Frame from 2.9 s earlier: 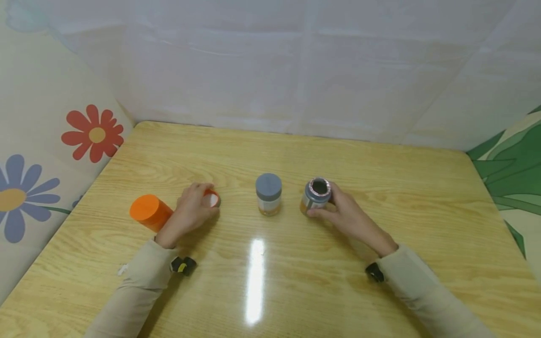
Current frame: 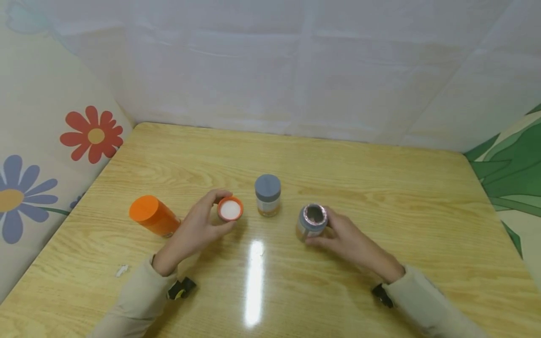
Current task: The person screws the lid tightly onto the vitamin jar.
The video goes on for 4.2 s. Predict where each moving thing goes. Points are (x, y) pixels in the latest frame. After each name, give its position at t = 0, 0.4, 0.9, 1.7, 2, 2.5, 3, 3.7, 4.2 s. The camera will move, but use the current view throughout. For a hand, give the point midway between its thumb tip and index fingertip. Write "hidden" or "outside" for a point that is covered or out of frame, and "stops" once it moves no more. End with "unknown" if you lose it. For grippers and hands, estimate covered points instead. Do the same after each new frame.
vitamin jar with foil rim: (312, 222) (307, 229) (303, 238) (300, 243) (300, 243) (297, 248) (294, 253) (292, 257) (295, 262)
gray lid with orange interior: (230, 209) (233, 210) (236, 213) (240, 220) (243, 221) (251, 223) (259, 228) (272, 241) (281, 246)
left hand: (234, 211) (236, 210) (239, 216) (243, 224) (245, 225) (256, 227) (262, 232) (277, 246) (287, 252)
right hand: (310, 228) (305, 236) (299, 246) (295, 252) (296, 253) (294, 257) (291, 261) (287, 267) (286, 266)

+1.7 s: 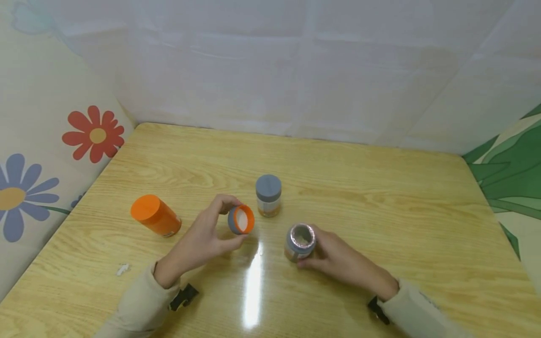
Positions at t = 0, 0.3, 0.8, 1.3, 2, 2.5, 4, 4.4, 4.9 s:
vitamin jar with foil rim: (300, 243) (300, 243) (297, 248) (294, 253) (292, 257) (295, 262) (292, 268) stops
gray lid with orange interior: (241, 220) (243, 221) (252, 222) (260, 227) (272, 240) (282, 246) (292, 253) stops
left hand: (244, 224) (246, 224) (257, 227) (263, 231) (278, 245) (288, 252) (299, 259) stops
right hand: (296, 252) (296, 253) (294, 256) (292, 261) (287, 266) stops

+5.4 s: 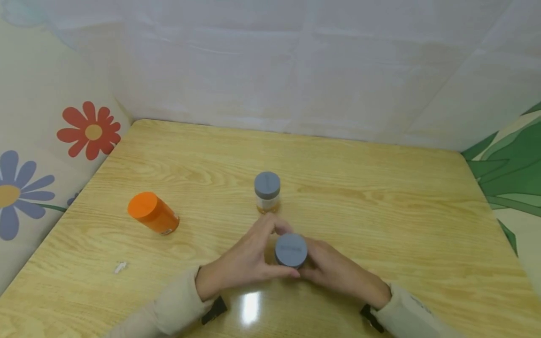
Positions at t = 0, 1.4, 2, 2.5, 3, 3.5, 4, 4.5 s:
left hand: (297, 258) (298, 254) (299, 256) (304, 258) (299, 256) (304, 259) (299, 255) (308, 263)

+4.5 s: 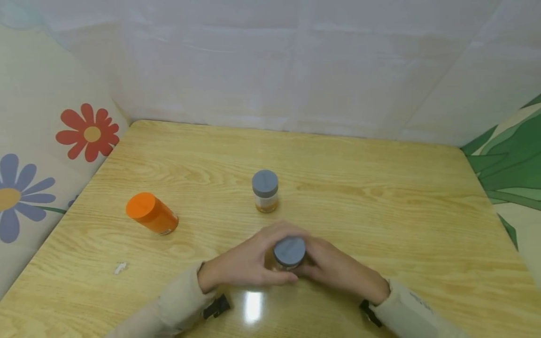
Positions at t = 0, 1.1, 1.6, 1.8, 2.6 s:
left hand: (306, 261) (303, 257) stops

